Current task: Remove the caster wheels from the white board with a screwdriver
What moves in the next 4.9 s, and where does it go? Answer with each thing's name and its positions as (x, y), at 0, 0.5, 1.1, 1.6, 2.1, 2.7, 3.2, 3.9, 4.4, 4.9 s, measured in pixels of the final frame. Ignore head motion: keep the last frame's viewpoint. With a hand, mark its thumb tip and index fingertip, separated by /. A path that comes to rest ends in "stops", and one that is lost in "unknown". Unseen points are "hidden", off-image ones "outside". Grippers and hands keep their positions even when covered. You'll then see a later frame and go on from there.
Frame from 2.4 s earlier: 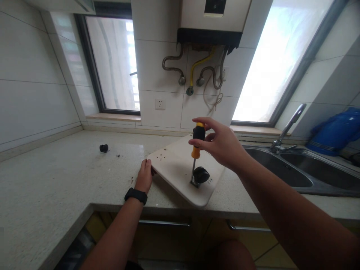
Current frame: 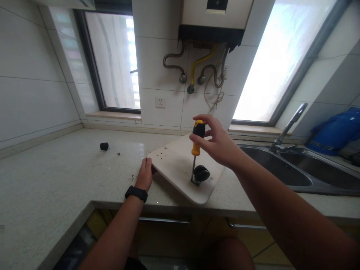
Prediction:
right hand: (190, 137)/(192, 121) (196, 140)/(194, 118) (195, 140)/(193, 117) (193, 138)/(192, 117) (190, 140)/(192, 119) (188, 139)/(193, 119) (191, 139)/(195, 118) (190, 141)/(196, 120) (197, 141)/(198, 116) (192, 138)/(198, 116)

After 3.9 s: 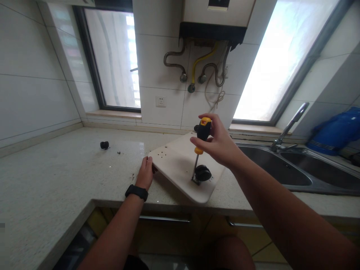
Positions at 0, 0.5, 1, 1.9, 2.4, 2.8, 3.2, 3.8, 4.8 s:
yellow and black screwdriver: (200, 146) (201, 144) (200, 144) (200, 144) (202, 145) (202, 143) (206, 141) (230, 173) (223, 201)
small dark screw: hidden hidden hidden hidden hidden (192, 178) (190, 175) (189, 172) (173, 199)
left hand: (151, 156)/(154, 161) (151, 157)/(155, 162) (151, 157)/(154, 161) (151, 157)/(155, 161) (151, 157)/(154, 161) (151, 156)/(155, 160) (151, 156)/(155, 161) (147, 158)/(144, 156) (171, 194)/(168, 195)
right hand: (192, 140)/(198, 119) (199, 140)/(199, 115) (193, 137)/(199, 115) (197, 139)/(203, 117) (195, 137)/(203, 118) (200, 135)/(204, 113) (206, 132)/(212, 112) (246, 169)/(252, 169) (238, 195)/(240, 196)

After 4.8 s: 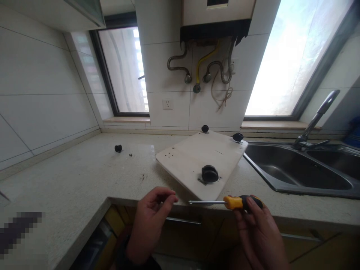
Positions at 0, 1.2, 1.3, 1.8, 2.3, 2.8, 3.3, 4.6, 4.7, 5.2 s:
yellow and black screwdriver: (231, 202) (235, 198) (234, 197) (236, 201) (233, 202) (242, 202) (253, 206) (248, 161) (242, 159) (232, 157)
small dark screw: (177, 198) (129, 155) (129, 154) hidden hidden hidden hidden hidden hidden hidden
left hand: (174, 194)/(172, 195) (129, 155)/(129, 155) (129, 155)/(129, 155) (128, 155)/(129, 153) (128, 155)/(128, 153) (131, 153)/(132, 150) (186, 170)/(189, 160) (194, 199)/(198, 187) stops
right hand: (246, 197)/(250, 199) (244, 192)/(247, 194) (243, 193)/(247, 194) (243, 194)/(246, 194) (240, 193)/(243, 193) (254, 195)/(257, 196) (271, 203)/(276, 207) (251, 157)/(272, 138) (243, 155)/(261, 135) (232, 154)/(246, 132)

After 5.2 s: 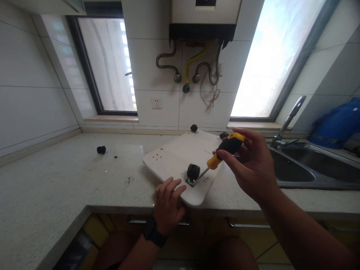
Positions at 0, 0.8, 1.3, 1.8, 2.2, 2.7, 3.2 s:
yellow and black screwdriver: (218, 157) (205, 154) (200, 153) (194, 152) stops
left hand: (179, 200)/(185, 188) (177, 200)/(185, 185) (149, 181)/(147, 175) (154, 185)/(157, 186) stops
right hand: (217, 154)/(231, 132) (193, 150)/(211, 131) (189, 149)/(205, 132) (190, 149)/(191, 122) (186, 142)/(192, 129) (193, 143)/(190, 126) (192, 145)/(189, 120)

